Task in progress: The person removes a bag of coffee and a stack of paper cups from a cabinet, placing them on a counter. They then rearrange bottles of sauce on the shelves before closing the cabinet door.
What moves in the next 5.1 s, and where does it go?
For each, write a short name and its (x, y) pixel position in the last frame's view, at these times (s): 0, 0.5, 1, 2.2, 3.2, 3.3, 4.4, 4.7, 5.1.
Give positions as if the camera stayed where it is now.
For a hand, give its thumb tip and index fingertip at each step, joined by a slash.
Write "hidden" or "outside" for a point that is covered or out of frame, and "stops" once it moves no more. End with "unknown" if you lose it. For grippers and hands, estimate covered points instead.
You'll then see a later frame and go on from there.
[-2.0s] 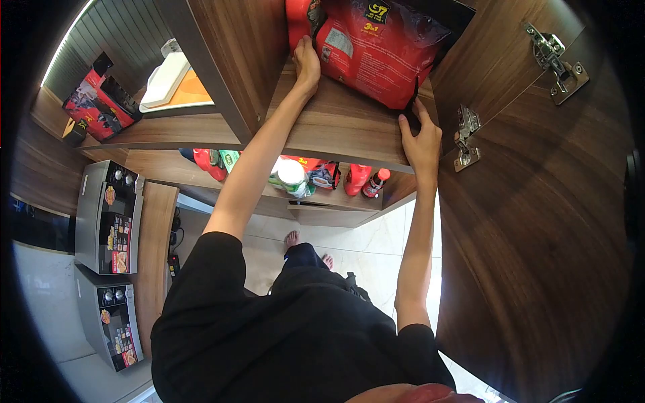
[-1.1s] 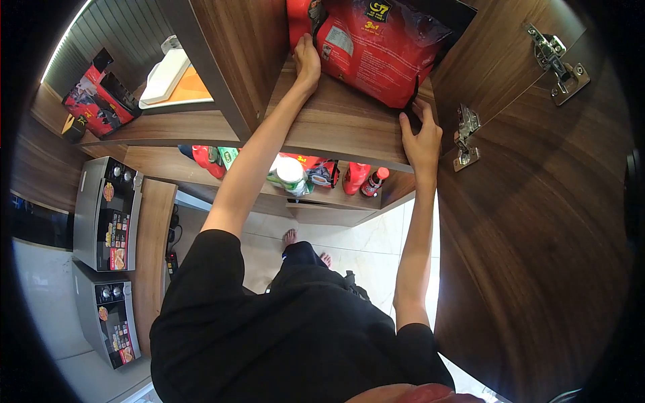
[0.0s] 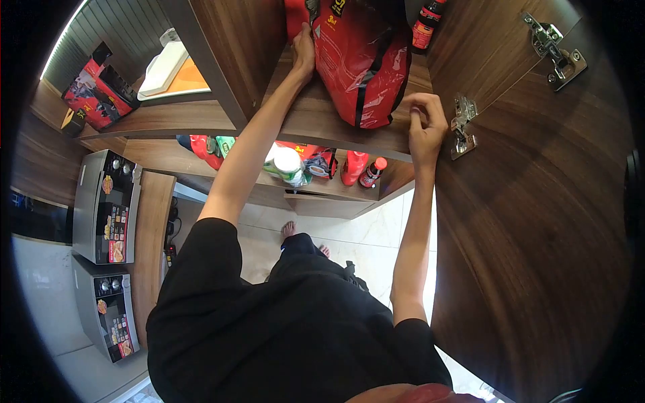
red G7 coffee bag: (363, 58) (371, 75) (366, 113) (235, 232) (136, 255) stops
left hand: (301, 24)/(321, 33) (349, 43)/(351, 32) (356, 86)/(352, 54) (192, 216)/(203, 215) (141, 274)/(145, 276) (143, 274)/(145, 277) (268, 173)/(268, 156) (353, 71)/(336, 60) (355, 46)/(326, 28)
right hand: (414, 109)/(408, 100) (407, 96)/(404, 83) (351, 187)/(400, 146) (282, 257)/(285, 229) (141, 236)/(140, 232) (145, 231)/(145, 226) (282, 200)/(287, 192) (357, 95)/(368, 79) (366, 58)/(389, 43)

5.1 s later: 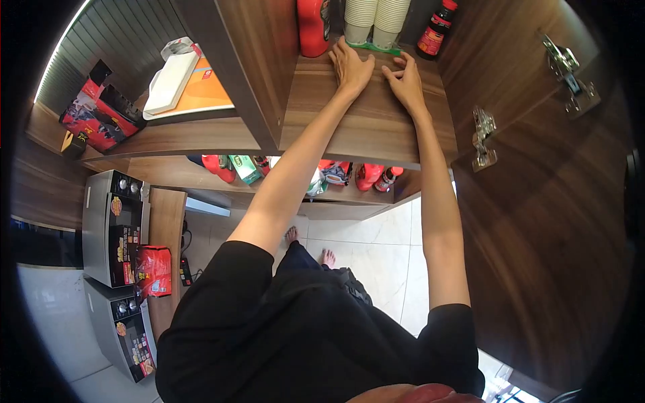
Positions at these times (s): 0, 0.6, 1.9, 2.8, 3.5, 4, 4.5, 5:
plastic pack of paper cups: (374, 20) (377, 15) (274, 224) (154, 216) stops
left hand: (370, 57)/(340, 37) (368, 37)/(343, 23) (264, 258)/(246, 229) (165, 228)/(155, 230) (188, 220)/(176, 219) (305, 217)/(299, 200) (404, 86)/(393, 67) (428, 64)/(411, 33)
right hand: (383, 69)/(403, 52) (385, 42)/(406, 30) (307, 244)/(314, 223) (160, 220)/(160, 212) (199, 221)/(203, 209) (310, 226)/(314, 193) (406, 86)/(428, 73) (429, 49)/(444, 51)

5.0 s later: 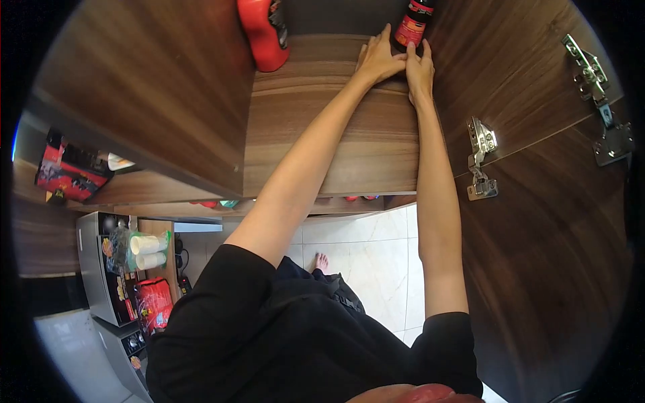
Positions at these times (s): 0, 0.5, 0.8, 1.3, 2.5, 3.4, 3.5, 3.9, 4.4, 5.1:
dark soy sauce bottle with red cap: (413, 24) (393, 28) (385, 30) (379, 84) (170, 214) (173, 201) stops
large red chili sauce bottle: (264, 30) (264, 30) (264, 30) (264, 30) (264, 30) (264, 30) (264, 30) (264, 30) (264, 30) (283, 20)
left hand: (408, 59)/(385, 24) (404, 54)/(378, 26) (405, 62)/(371, 39) (374, 136)/(355, 101) (174, 225)/(169, 217) (213, 252)/(207, 245) (228, 261)/(223, 253) (260, 197)/(250, 161) (280, 68)/(245, 66) (308, 53)/(256, 49)
right hand: (409, 43)/(427, 41) (403, 46)/(401, 37) (405, 48)/(395, 44) (354, 122)/(378, 99) (168, 221)/(165, 208) (220, 260)/(212, 249) (227, 266)/(216, 251) (293, 233)/(289, 214) (304, 46)/(308, 36) (299, 37)/(309, 27)

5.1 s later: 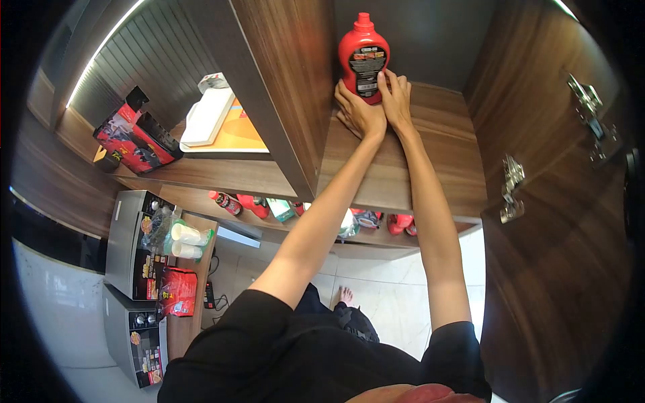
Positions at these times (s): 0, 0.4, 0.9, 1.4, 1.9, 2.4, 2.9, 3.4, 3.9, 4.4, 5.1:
large red chili sauce bottle: (364, 60) (386, 103) (376, 210) (294, 300) (227, 256) (187, 201) (198, 196) (204, 198) stops
dark wooden cabinet door: (554, 277) (554, 277) (554, 277) (554, 277) (554, 277) (554, 277) (554, 277) (554, 277) (554, 277) (566, 317) (532, 320)
left hand: (382, 92)/(341, 80) (407, 129)/(359, 100) (391, 220)/(360, 174) (304, 310)/(284, 286) (245, 270)/(222, 262) (209, 249)/(206, 248) (204, 249)/(203, 249) (227, 231)/(224, 227) (342, 282)/(339, 271) (381, 319)/(382, 310) (359, 325)/(358, 311)
right hand: (377, 78)/(383, 70) (386, 127)/(414, 107) (372, 213)/(399, 186) (291, 313)/(300, 300) (226, 271)/(230, 254) (188, 213)/(195, 194) (196, 206)/(204, 189) (238, 248)/(238, 241) (443, 323)/(448, 313) (486, 369)/(481, 367) (449, 337)/(456, 320)

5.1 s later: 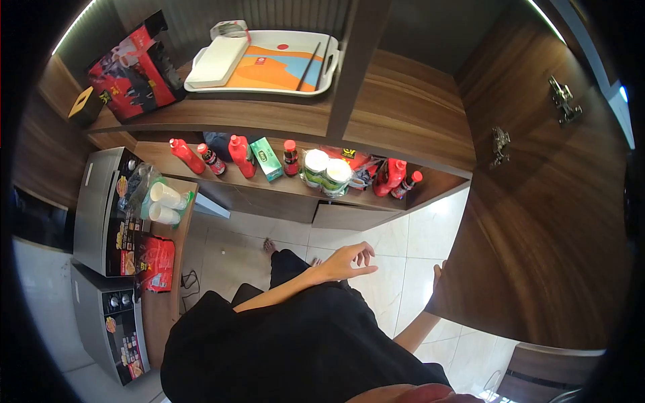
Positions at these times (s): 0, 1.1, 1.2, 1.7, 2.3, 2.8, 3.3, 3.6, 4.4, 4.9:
dark wooden cabinet door: (534, 237) (544, 200) (547, 200) (550, 196) (556, 164) (500, 115) (477, 102) (470, 95) (465, 72) (456, 69)
left hand: (375, 270)/(372, 257) (394, 278)/(377, 224) (404, 274)/(391, 226) (401, 273)/(388, 232) (433, 281)/(440, 275) (442, 232)/(451, 224) (427, 192)/(429, 187) (420, 181)/(422, 178) (411, 159)/(413, 160) (411, 151)/(413, 148)
right hand: (455, 276)/(457, 263) (414, 268)/(420, 245) (428, 256)/(442, 230) (464, 251)/(462, 245) (402, 249)/(413, 229) (376, 209)/(397, 181) (373, 189)/(395, 163) (372, 179)/(394, 153) (366, 164)/(383, 136) (364, 162)/(378, 135)

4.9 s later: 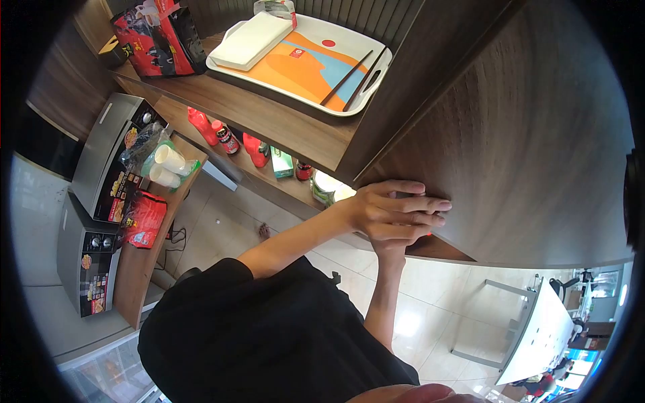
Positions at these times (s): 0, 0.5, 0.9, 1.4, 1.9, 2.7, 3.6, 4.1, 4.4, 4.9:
dark wooden cabinet door: (519, 156) (514, 163) (513, 163) (533, 161) (544, 164) stops
left hand: (422, 233)/(426, 229) (422, 225)/(420, 227) (421, 226)/(421, 227) (443, 252)/(444, 257) (489, 183)/(458, 202) (460, 314)/(469, 306) (358, 308)/(359, 307) (362, 316)/(369, 305) (359, 317)/(368, 301) (359, 317)/(368, 297)
right hand: (370, 212)/(397, 188) (368, 210)/(393, 185) (367, 212)/(391, 187) (361, 225)/(385, 201) (371, 192)/(400, 176) (426, 292)/(445, 277) (343, 279)/(335, 272) (354, 296)/(357, 289) (350, 295)/(352, 288) (347, 297)/(350, 290)

